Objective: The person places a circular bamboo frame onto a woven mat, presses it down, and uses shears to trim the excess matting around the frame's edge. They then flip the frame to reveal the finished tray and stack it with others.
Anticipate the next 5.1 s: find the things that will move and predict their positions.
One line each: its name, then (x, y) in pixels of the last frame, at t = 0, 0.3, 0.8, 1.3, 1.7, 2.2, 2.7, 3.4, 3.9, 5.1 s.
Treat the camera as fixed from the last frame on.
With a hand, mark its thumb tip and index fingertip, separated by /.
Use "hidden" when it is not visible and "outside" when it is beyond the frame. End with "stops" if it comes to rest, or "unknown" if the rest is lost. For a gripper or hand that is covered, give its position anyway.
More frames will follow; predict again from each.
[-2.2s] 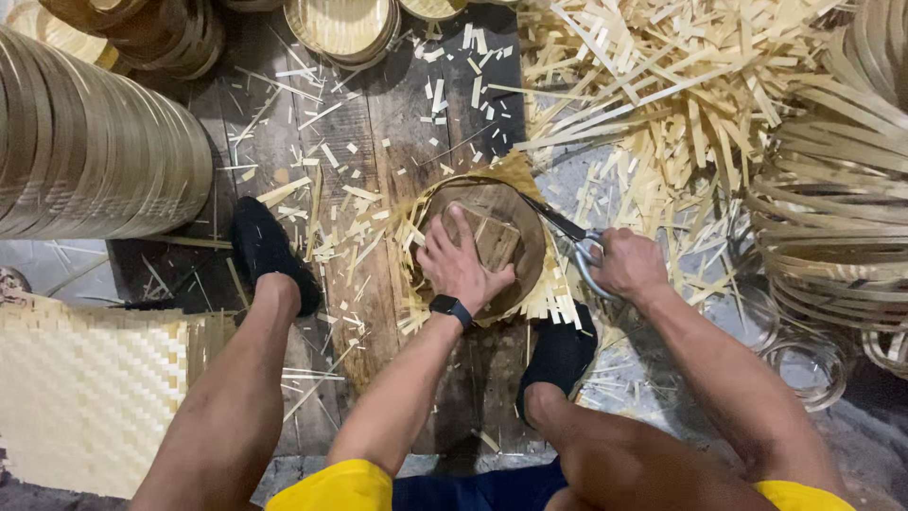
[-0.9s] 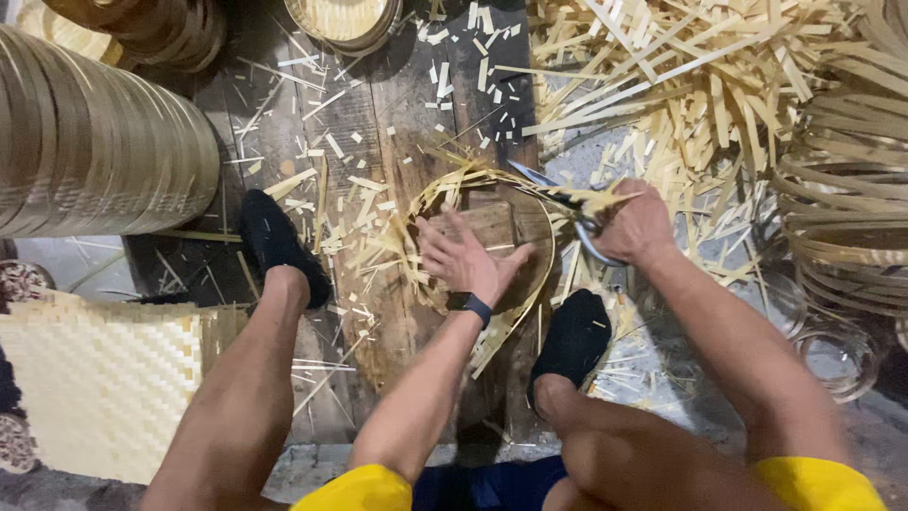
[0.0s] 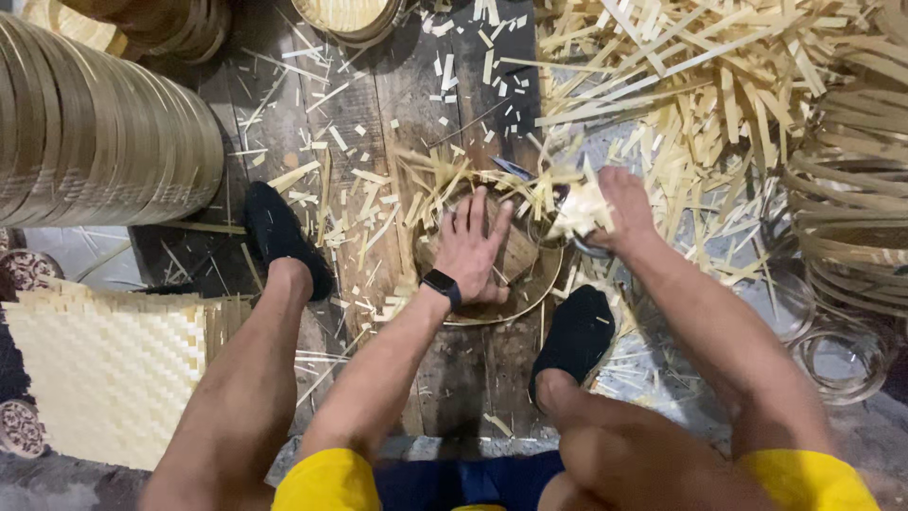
large metal shears: (560, 199) (584, 217) (566, 208) (560, 200) (554, 194) (553, 198) (571, 205) (548, 198) (612, 162) (665, 170)
frayed woven bamboo mat edging: (553, 199) (555, 193) (551, 177) (545, 177) (544, 166) (519, 156) (549, 161) (566, 155) (617, 128) hidden
left hand: (501, 297)/(500, 200) (529, 242)/(450, 197) (529, 274)/(481, 195) (508, 296)/(512, 208) (532, 246)/(474, 199) (527, 277)/(502, 205) (509, 306)/(520, 231) (509, 299)/(485, 202) (505, 290)/(494, 201) (426, 211)/(418, 214)
right hand: (585, 220)/(609, 193) (585, 218)/(614, 198) (588, 206)/(591, 194) (596, 208)/(615, 213) (571, 205)/(598, 195) (574, 216)/(594, 189) (589, 213)/(608, 201) (571, 203)/(597, 192) (592, 187)/(625, 189) (560, 262)/(567, 258)

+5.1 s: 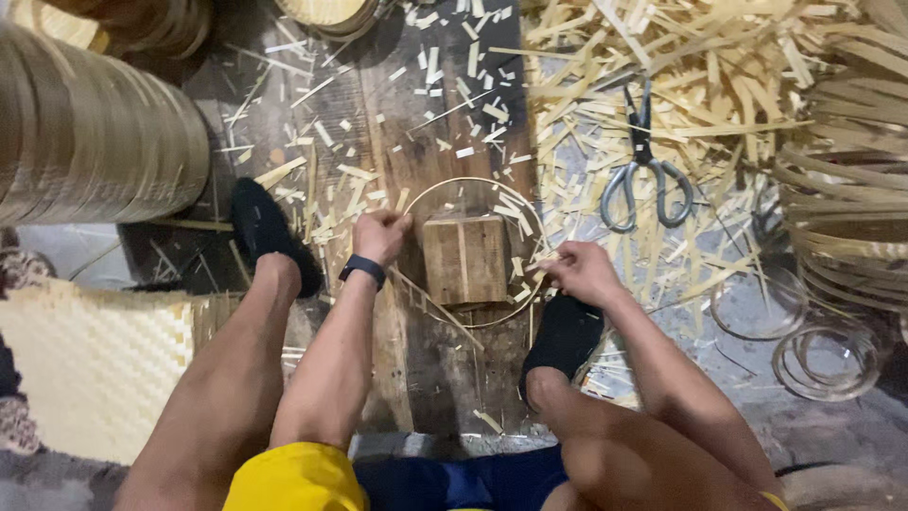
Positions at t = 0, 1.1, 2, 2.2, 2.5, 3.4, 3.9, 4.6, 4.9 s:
round wooden mold with bamboo tray rim: (472, 253) (481, 249) (481, 221) (474, 208) (489, 174) (514, 150) (469, 177) (473, 199) (482, 177)
left hand: (410, 212)/(403, 215) (420, 268)/(417, 273) (436, 272)/(443, 276) (414, 256)/(404, 238) (423, 249)/(415, 211) (452, 138)/(457, 123) (406, 178)/(400, 166) (420, 208)/(413, 183) (434, 208)/(429, 182)
right hand: (544, 260)/(551, 256) (547, 266)/(550, 267) (527, 275)/(528, 283) (527, 242)/(572, 208) (502, 216)/(527, 177) (486, 181)/(485, 170) (510, 204)/(517, 171) (501, 218)/(489, 197) (474, 209)/(502, 170)

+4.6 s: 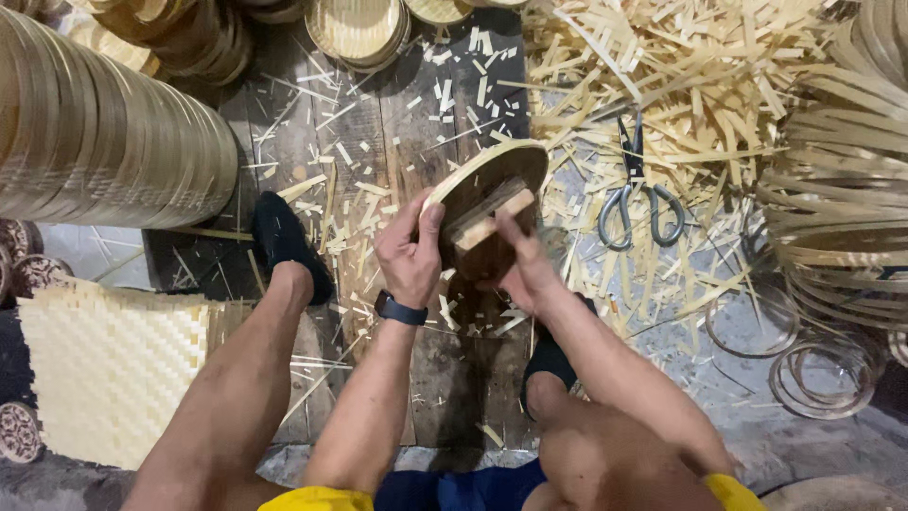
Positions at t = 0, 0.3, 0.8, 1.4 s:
round wooden mold with bamboo tray rim: (485, 206) (494, 186) (492, 177) (488, 186)
left hand: (437, 210)/(432, 190) (449, 209)/(446, 188) (438, 172)/(440, 152) (460, 146)/(456, 145)
right hand: (510, 220)/(502, 209) (487, 214)/(513, 183) (479, 211)/(527, 184) (461, 231)/(531, 191)

